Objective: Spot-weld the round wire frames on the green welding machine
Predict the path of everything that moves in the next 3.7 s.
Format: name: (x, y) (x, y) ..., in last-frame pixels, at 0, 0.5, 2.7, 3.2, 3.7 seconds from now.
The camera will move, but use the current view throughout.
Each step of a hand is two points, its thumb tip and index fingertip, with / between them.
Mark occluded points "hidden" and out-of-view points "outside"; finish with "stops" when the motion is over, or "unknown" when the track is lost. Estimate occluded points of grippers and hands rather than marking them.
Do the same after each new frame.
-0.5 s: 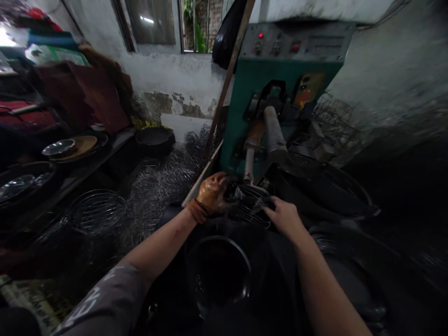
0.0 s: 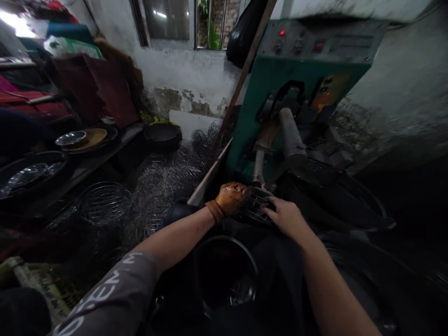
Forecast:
round wire frame: (256, 203) (265, 200) (257, 199) (254, 197) (254, 194)
left hand: (248, 203)/(251, 191) (253, 203)/(255, 187) (239, 197)/(241, 185) unknown
right hand: (266, 206)/(261, 199) (274, 197)/(270, 197) (274, 204)/(269, 204) (271, 196)/(263, 195) (271, 194)/(266, 194)

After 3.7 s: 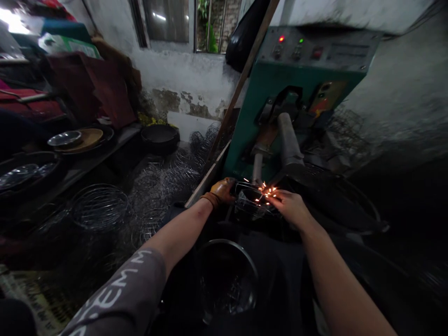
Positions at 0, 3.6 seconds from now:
right hand: (270, 199)/(266, 198) (282, 203)/(276, 194)

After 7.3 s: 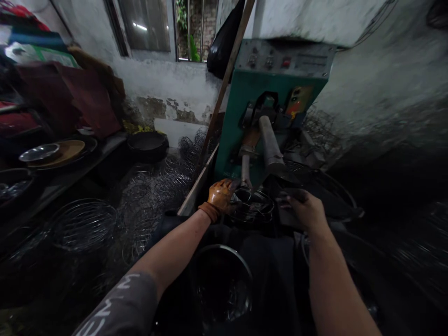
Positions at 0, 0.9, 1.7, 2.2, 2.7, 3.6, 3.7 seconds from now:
round wire frame: (252, 204) (247, 206) (250, 209) (245, 205) (247, 208) (262, 215) (264, 218)
left hand: (239, 207)/(238, 181) (227, 206)/(227, 189) (231, 207)/(228, 190) (227, 204)/(230, 185) (237, 216)/(239, 199) (242, 223)/(247, 213) (240, 223)/(245, 214)
right hand: (283, 195)/(283, 193) (268, 207)/(269, 212) (275, 219)/(272, 220) (269, 221)/(269, 228) (255, 222)/(254, 227) (257, 238)/(252, 236) (254, 238)/(250, 236)

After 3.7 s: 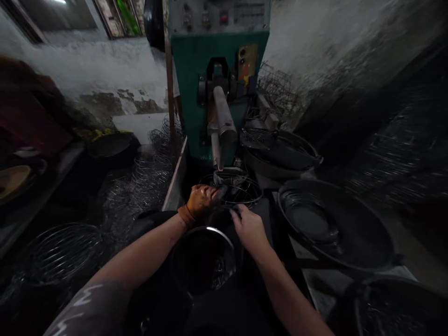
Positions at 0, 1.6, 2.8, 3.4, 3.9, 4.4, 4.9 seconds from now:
round wire frame: (237, 189) (241, 201) (240, 201) (236, 203) (238, 200) (243, 199) (228, 191)
dark metal pliers: hidden (304, 274) (263, 256) (273, 247) (325, 259) hidden hidden
left hand: (218, 201)/(221, 192) (226, 216)/(224, 193) (222, 213)/(228, 192) (218, 211)/(227, 198) (220, 213)/(224, 190) (227, 214)/(230, 187) (224, 205)/(222, 183)
right hand: (232, 210)/(229, 210) (300, 269)/(290, 264) (254, 256)/(253, 247) (258, 245)/(265, 241) (311, 263)/(310, 259) unknown

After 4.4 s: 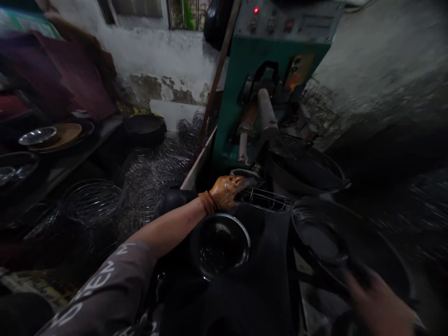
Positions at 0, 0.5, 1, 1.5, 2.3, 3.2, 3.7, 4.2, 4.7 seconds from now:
round wire frame: (263, 196) (249, 186) (245, 180) (245, 177) (245, 175) (249, 182) (253, 185) (250, 181) (248, 171)
left hand: (243, 205)/(253, 182) (242, 197)/(245, 177) (238, 186)/(237, 171) (238, 182)/(236, 167) (237, 178)/(238, 163) unknown

